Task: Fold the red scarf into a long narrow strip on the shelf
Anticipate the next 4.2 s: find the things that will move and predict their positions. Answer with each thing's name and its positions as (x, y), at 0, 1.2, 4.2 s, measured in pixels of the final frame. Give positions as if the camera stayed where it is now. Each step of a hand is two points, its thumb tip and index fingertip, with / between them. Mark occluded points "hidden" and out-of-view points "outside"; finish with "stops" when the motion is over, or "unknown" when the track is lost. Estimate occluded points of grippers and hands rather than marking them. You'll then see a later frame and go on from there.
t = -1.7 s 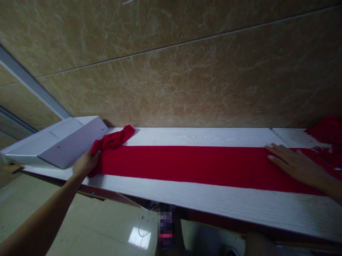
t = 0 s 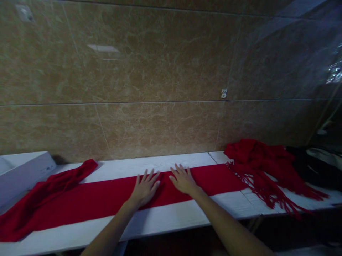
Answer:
right hand: (170, 177)/(171, 169) (215, 173)/(215, 166) unknown

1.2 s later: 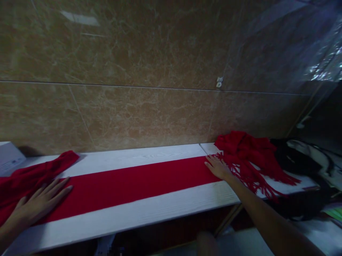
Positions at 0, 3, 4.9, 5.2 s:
long red fringed scarf: (112, 188) hidden (164, 183) (171, 183)

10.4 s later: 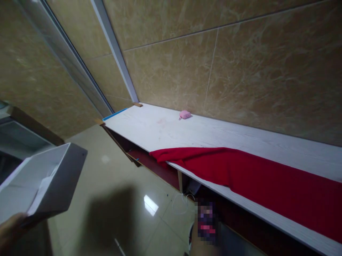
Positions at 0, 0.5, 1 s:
long red fringed scarf: hidden (305, 198) (319, 205)

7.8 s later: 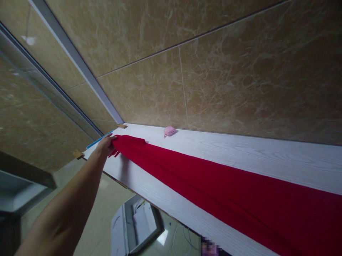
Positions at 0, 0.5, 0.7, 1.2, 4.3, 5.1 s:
long red fringed scarf: (240, 199) (269, 212) (281, 216) (275, 212) (256, 201) (289, 218)
left hand: (118, 137)/(115, 133) (143, 145)/(146, 142) (174, 178)/(190, 172) (155, 180)/(169, 175) unknown

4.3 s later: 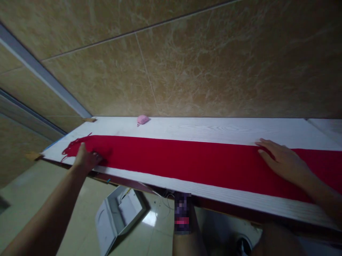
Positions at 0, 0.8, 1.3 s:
long red fringed scarf: (208, 162) (219, 164) (223, 165)

